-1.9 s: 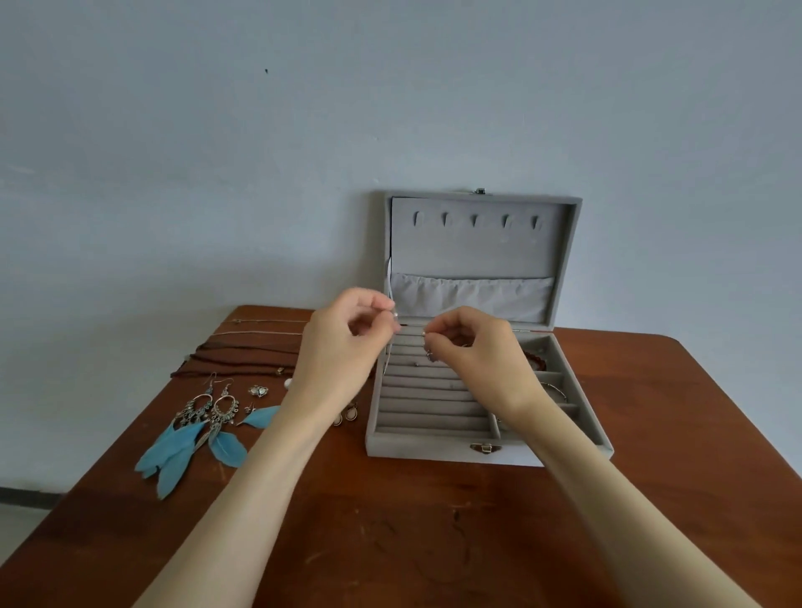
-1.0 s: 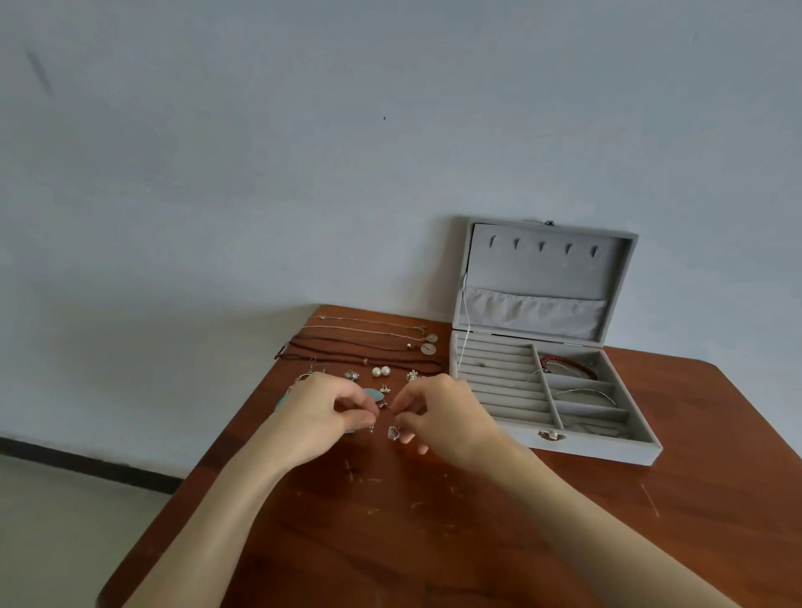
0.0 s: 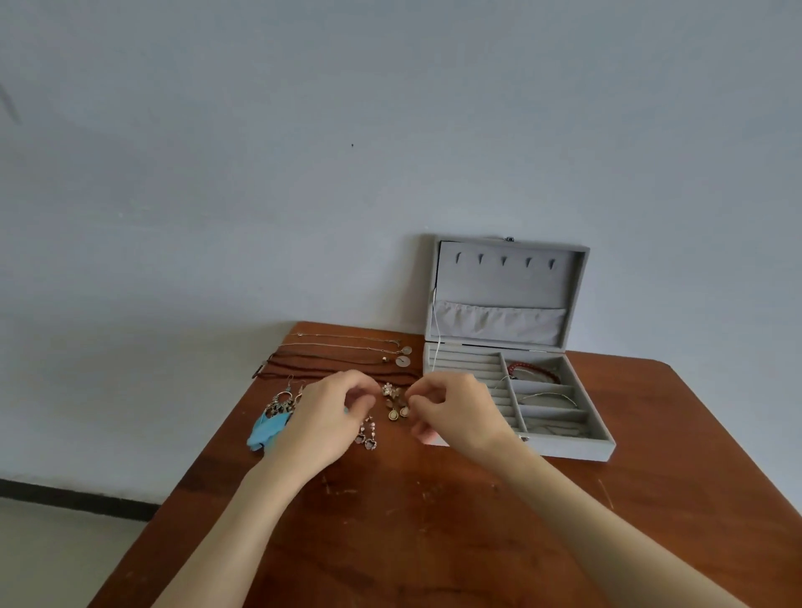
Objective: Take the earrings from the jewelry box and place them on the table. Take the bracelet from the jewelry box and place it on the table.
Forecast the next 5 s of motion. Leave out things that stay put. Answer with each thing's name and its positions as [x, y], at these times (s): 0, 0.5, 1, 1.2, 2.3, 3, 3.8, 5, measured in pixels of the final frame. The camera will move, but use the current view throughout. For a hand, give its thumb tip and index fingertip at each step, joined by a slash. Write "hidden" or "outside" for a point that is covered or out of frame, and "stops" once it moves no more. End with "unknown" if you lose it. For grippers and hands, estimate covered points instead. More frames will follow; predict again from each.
red beaded bracelet: [534, 372] [534, 372] [554, 357] [572, 352] [510, 487] stops
white cord bracelet with red charm: hidden hidden hidden hidden [556, 384] [521, 373] [582, 423] [589, 492]
left hand: [375, 390]/[387, 383] [521, 346]/[519, 343] [559, 350]/[561, 350] [558, 335]/[568, 335] [494, 423]/[500, 419] [519, 392]/[509, 362] [543, 390]/[549, 392] [567, 447]/[556, 433]
right hand: [418, 398]/[408, 404] [561, 356]/[550, 356] [553, 364]/[545, 349] [581, 354]/[570, 359] [561, 437]/[561, 444] [537, 359]/[530, 359] [564, 414]/[550, 427] [611, 467]/[611, 474]

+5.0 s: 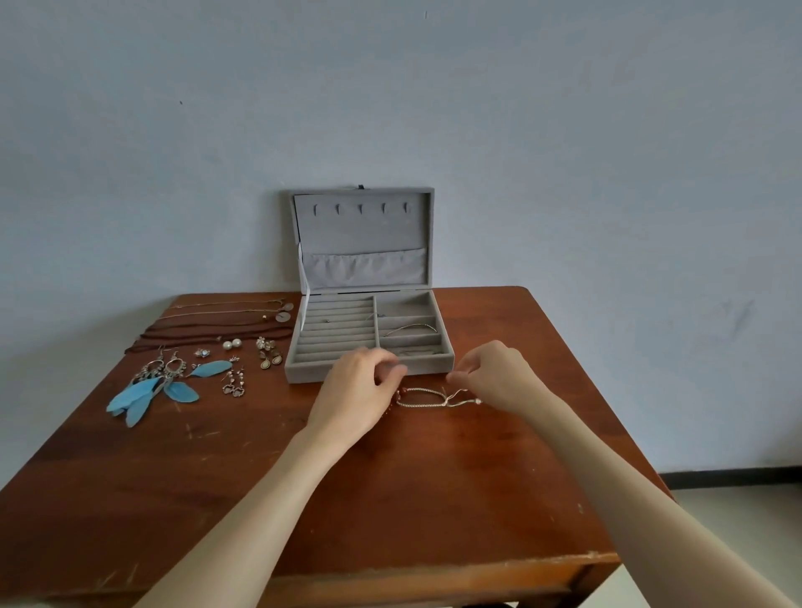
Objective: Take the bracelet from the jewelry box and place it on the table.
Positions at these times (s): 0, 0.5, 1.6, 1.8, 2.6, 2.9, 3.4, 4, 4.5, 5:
silver bangle bracelet: [411, 327] [411, 327] [389, 328] [347, 372] [278, 415] [275, 409] stops
thin silver chain bracelet: [411, 351] [411, 351] [411, 351] [411, 351] [411, 351] [411, 351] [411, 351] [403, 343] [407, 323] [374, 377]
left hand: [405, 363]/[402, 354] [363, 336]/[356, 310] [365, 320]/[372, 317] [324, 348]/[332, 347] [259, 393]/[257, 386] [314, 356]/[323, 342] [401, 340]/[396, 337] [401, 326]/[403, 333] [382, 307]/[389, 305] [338, 372]/[343, 363]
right hand: [447, 375]/[450, 381] [430, 312]/[433, 314] [394, 297]/[388, 298] [366, 361]/[358, 358] [299, 384]/[298, 391] [371, 337]/[374, 354] [431, 334]/[428, 335] [401, 338]/[405, 341] [426, 314]/[426, 323] [404, 370]/[401, 378]

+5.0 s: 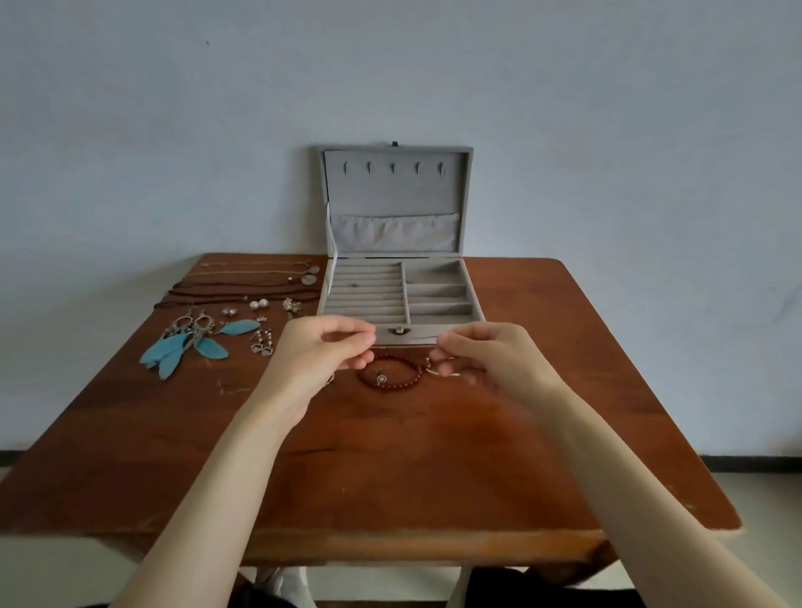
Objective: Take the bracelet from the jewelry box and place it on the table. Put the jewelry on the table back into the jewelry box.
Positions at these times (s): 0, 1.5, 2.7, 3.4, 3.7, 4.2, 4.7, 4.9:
thin silver chain bracelet: [407, 343] [379, 409] hidden hidden hidden hidden hidden hidden
fine silver necklace with small charm: [254, 263] [254, 263] [270, 265] [282, 205] [325, 185] [372, 175] [353, 178] [350, 157]
left hand: [371, 337]/[375, 328] [334, 384]/[342, 381] [261, 261]/[258, 262] [271, 164]/[267, 169] [326, 179]/[328, 187] [366, 146]/[363, 157] [345, 164]/[339, 176] [343, 147]/[325, 167]
right hand: [438, 339]/[435, 346] [406, 371]/[421, 399] [288, 257]/[288, 252] [287, 186]/[274, 194] [334, 176]/[325, 190] [367, 169]/[350, 194] [358, 179]/[371, 212] [358, 155]/[374, 185]

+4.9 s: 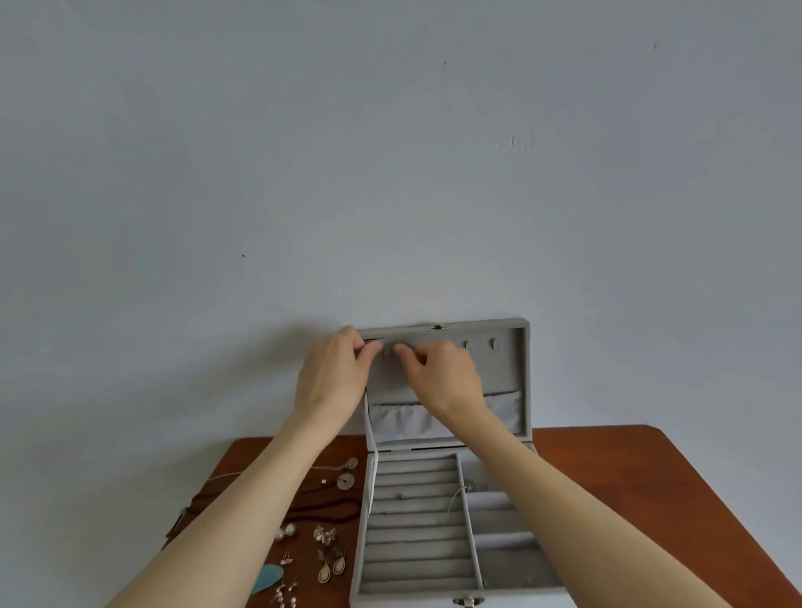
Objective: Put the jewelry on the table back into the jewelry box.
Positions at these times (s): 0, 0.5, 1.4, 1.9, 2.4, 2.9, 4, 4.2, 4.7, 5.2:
fine silver necklace with small charm: [388, 347] [387, 372] [388, 388] stops
silver necklace with round pendant: [307, 468] [307, 468] [307, 468] [303, 469] [283, 435] [360, 423] [415, 361] [411, 368] [413, 404] [412, 391]
left hand: [379, 336]/[361, 360] [369, 380]/[375, 404] [277, 478]/[288, 444] [279, 460]/[285, 466] [280, 399]/[279, 408] [349, 418]/[346, 428] [394, 353]/[384, 392] [391, 385]/[405, 411] [409, 460]/[419, 484] [302, 460]/[316, 457]
right hand: [397, 341]/[418, 378] [418, 387]/[411, 421] [318, 449]/[317, 450] [325, 456]/[325, 456] [284, 428]/[270, 439] [364, 416]/[371, 433] [435, 358]/[435, 392] [447, 387]/[435, 409] [436, 439]/[434, 466] [338, 435]/[335, 437]

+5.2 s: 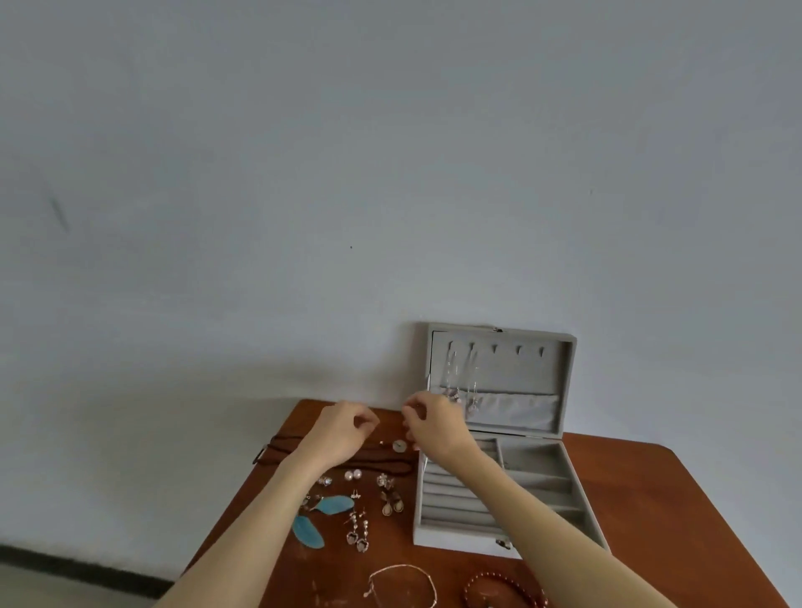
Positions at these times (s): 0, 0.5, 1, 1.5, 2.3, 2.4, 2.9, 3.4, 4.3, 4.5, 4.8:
brown cord necklace with pale disc pendant: [367, 445] [356, 437] [354, 402] [395, 369] [528, 357] [524, 358] [510, 341] [503, 364] [505, 378] [513, 385] [506, 382]
left hand: [373, 420]/[383, 420] [351, 433]/[350, 429] [342, 401]/[343, 411] [388, 355]/[387, 367] [507, 345]/[500, 351] [505, 346]/[502, 354] [490, 329]/[478, 357] [484, 397]/[500, 408] [519, 427]/[529, 436] [520, 432]/[530, 444] [508, 430]/[515, 439]
right hand: [408, 403]/[402, 405] [373, 437]/[377, 429] [375, 408]/[369, 412] [414, 367]/[399, 393] [523, 367]/[515, 386] [522, 369]/[515, 384] [519, 341]/[533, 369] [519, 387]/[508, 402] [528, 393]/[531, 417] stops

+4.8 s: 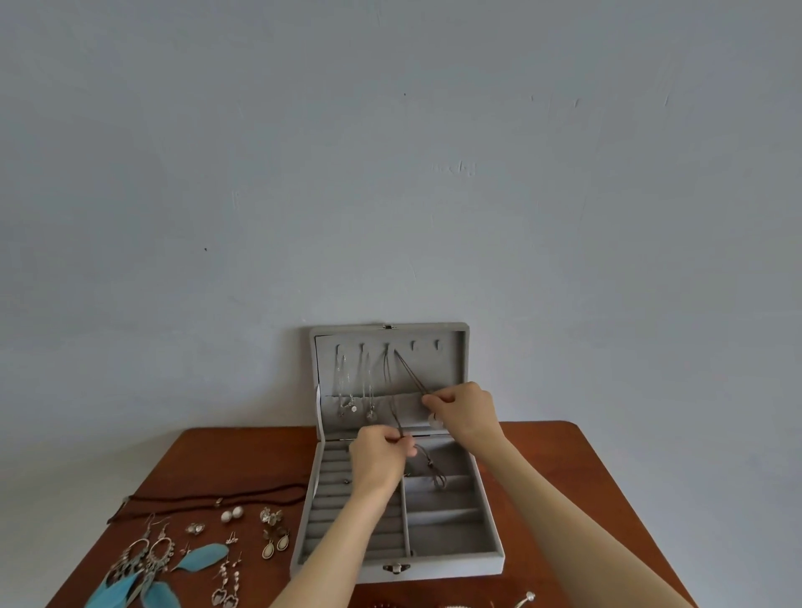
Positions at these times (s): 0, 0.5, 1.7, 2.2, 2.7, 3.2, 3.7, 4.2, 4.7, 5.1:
small silver stud earring: [190, 529] [190, 529] hidden hidden [202, 525] [227, 499] [344, 460] hidden hidden hidden
small silver stud earring: [199, 529] [199, 529] hidden hidden [202, 527] [247, 494] [379, 461] [384, 458] [385, 467] [386, 468]
left hand: [410, 433]/[417, 442] [410, 436]/[408, 445] [233, 510]/[251, 500] [189, 518]/[202, 500] [198, 515]/[203, 502] [226, 488]/[232, 485] [349, 452]/[347, 447] [337, 441]/[343, 438] [359, 451]/[358, 446] [354, 442]/[356, 447]
right hand: [427, 394]/[430, 414] [427, 394]/[427, 408] [275, 489]/[273, 489] [224, 501]/[225, 486] [197, 513]/[199, 505] [248, 484]/[249, 484] [376, 460]/[372, 460] [383, 453]/[381, 453] [384, 462]/[383, 461] [385, 462]/[386, 461]

